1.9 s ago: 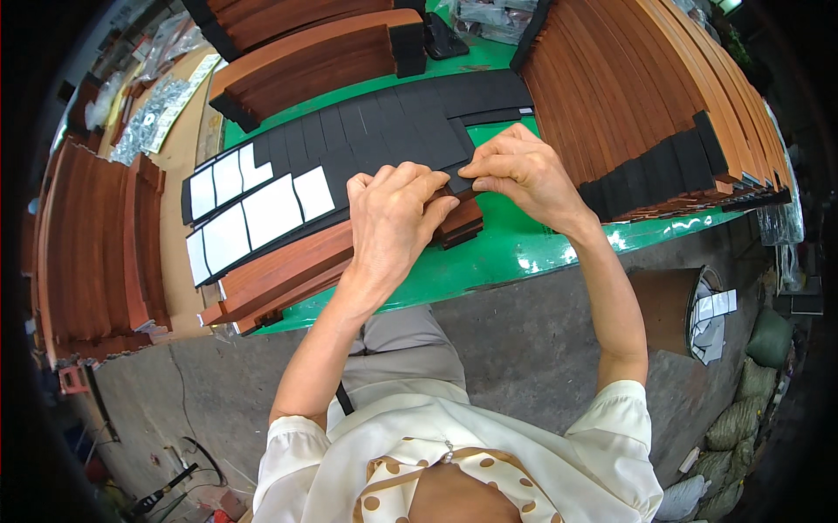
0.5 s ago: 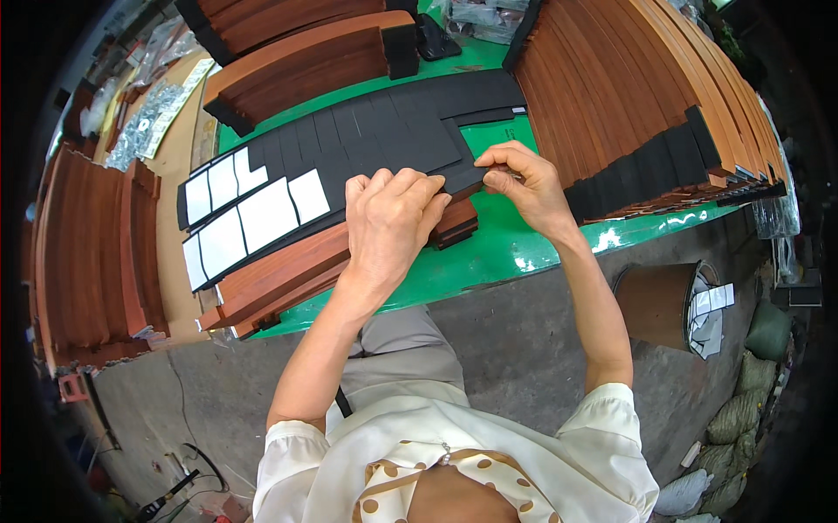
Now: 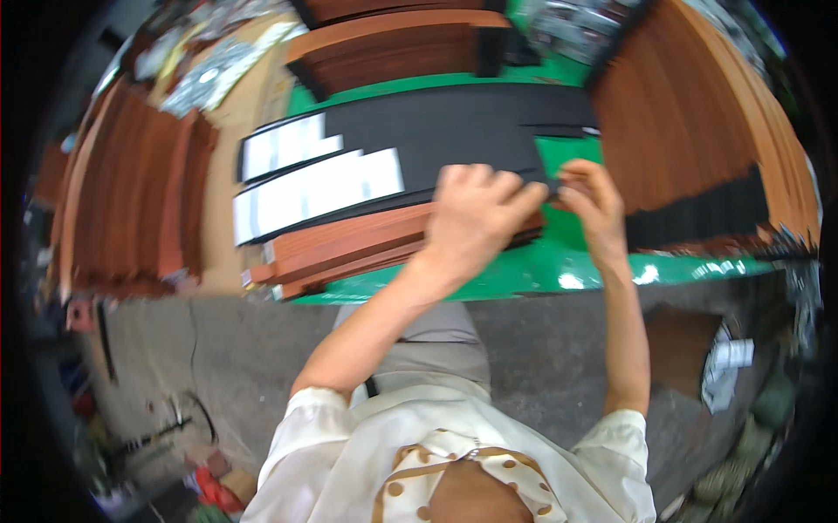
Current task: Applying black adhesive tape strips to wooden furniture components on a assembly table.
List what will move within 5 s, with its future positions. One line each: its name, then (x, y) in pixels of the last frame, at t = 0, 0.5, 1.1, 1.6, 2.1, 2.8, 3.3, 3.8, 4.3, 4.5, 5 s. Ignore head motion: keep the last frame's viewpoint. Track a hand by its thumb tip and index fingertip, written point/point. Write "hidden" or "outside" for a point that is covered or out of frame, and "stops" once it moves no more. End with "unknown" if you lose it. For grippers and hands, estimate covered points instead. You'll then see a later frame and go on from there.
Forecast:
orange-brown wooden rail: (406, 245) (424, 229) (381, 251) (381, 251) (381, 251) (381, 251) (383, 242) (382, 242) (383, 242) (384, 242) (400, 238)
black tape strip: hidden hidden hidden (361, 128) (300, 148) (292, 283) (304, 267) (303, 266) (302, 266) (305, 266) (307, 260)
left hand: (519, 208)/(535, 189) (533, 213)/(544, 189) (289, 185)/(291, 170) (344, 178)/(343, 167) (272, 160)/(278, 154) (267, 307)/(245, 280) (291, 282)/(278, 261) stops
right hand: (565, 189)/(563, 168) (587, 170)/(586, 161) (375, 129)/(372, 124) (365, 134)/(365, 132) (299, 147)/(295, 145) (292, 296)/(267, 275) (305, 279)/(290, 259) (304, 276)/(289, 258) (303, 276)/(290, 259) (304, 277)/(290, 260) (314, 279)/(294, 263)

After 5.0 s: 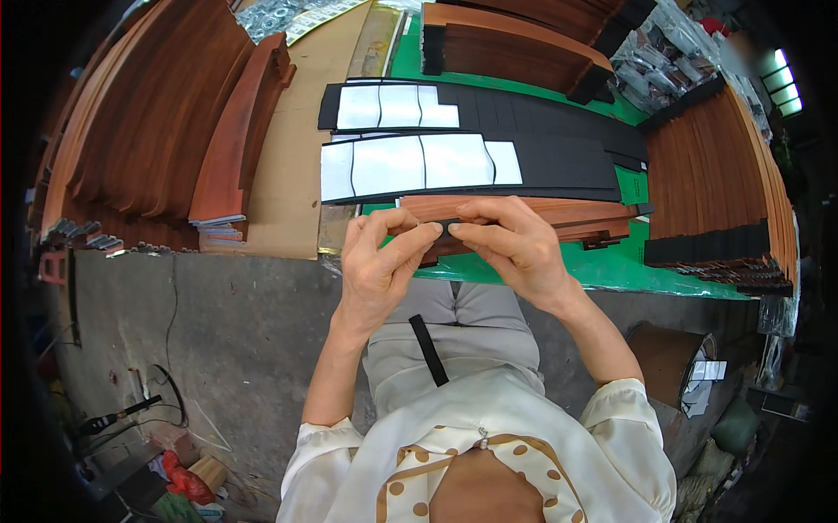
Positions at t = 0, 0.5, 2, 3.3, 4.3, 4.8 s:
orange-brown wooden rail: (547, 222) (557, 224) (534, 234) (546, 222) (522, 217) (567, 222)
dark red wooden rail: (237, 124) (237, 124) (237, 124) (237, 124) (238, 121) (272, 96)
black tape strip: (446, 228) (444, 223) (452, 223) (422, 229) hidden hidden
left hand: (424, 245)/(431, 225) (418, 238)/(427, 223) (430, 238)/(435, 222) (387, 235)/(390, 229) (249, 212)/(232, 170) (225, 206)/(214, 193)
right hand: (469, 248)/(460, 226) (459, 242)/(456, 210) (461, 212)/(469, 213) (656, 191)/(647, 191) (648, 233)/(646, 219) (630, 210)/(627, 199)

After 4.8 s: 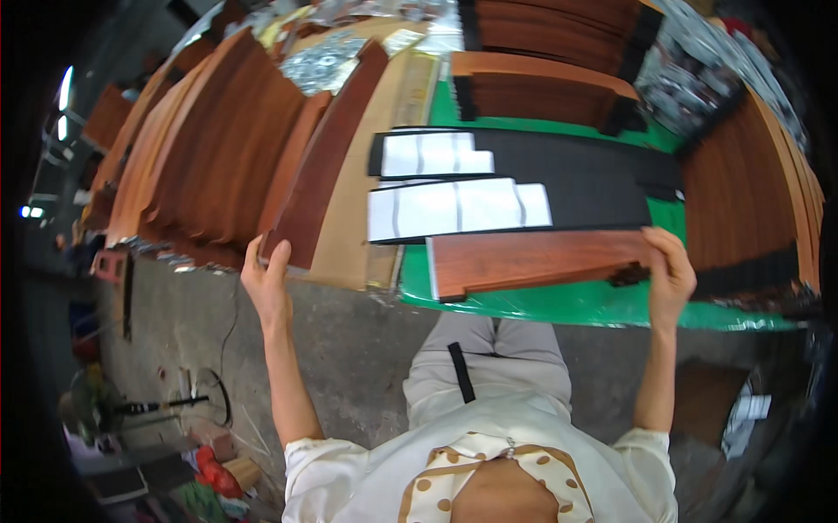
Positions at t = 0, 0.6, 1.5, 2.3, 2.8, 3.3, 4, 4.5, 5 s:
dark red wooden rail: (325, 150) (555, 253) (560, 261) (560, 261) (560, 261) (536, 255) stops
black tape strip: hidden hidden (521, 191) (534, 202) (631, 284) (669, 234) (659, 229) stops
left hand: (287, 242)/(279, 231) (464, 286)/(463, 257) (506, 231)/(521, 220) (523, 215)/(515, 204) (596, 291)/(613, 269) (645, 242)/(643, 225) stops
right hand: (652, 248)/(648, 238) (604, 258)/(601, 242) (536, 195)/(535, 192) (558, 220)/(561, 213) (633, 293)/(641, 273) (675, 242)/(675, 227) (665, 237)/(663, 222) stops

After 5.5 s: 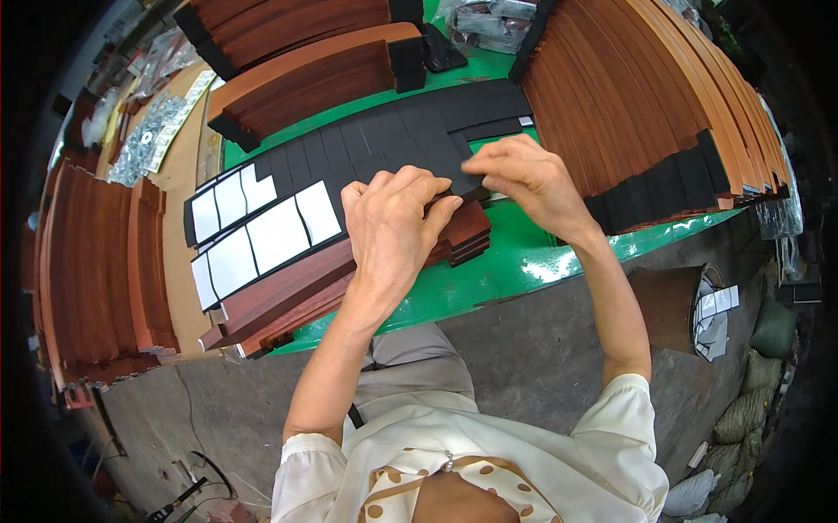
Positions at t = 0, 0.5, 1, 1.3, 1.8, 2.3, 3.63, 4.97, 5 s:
dark red wooden rail: (342, 269) (342, 271) (333, 279) (351, 261) (308, 292) stops
black tape strip: (465, 183) (470, 182) (456, 190) (445, 195) (423, 207) stops
black tape strip: hidden hidden hidden hidden (213, 190) (252, 172) (158, 269) (216, 407) (211, 402)
left hand: (455, 204)/(439, 188) (452, 203)/(439, 188) (444, 210)/(456, 186) (458, 207)/(466, 184) (191, 279)/(183, 268) (283, 225)/(281, 210) (194, 268)/(177, 252) (262, 393)/(236, 376) (257, 390)/(229, 369)
right hand: (484, 186)/(473, 168) (492, 183)/(486, 168) (474, 167)/(471, 147) (506, 153)/(489, 137) (392, 113)/(386, 104) (291, 169)/(293, 166) (206, 241)/(218, 247) (282, 381)/(253, 372) (279, 375)/(250, 365)

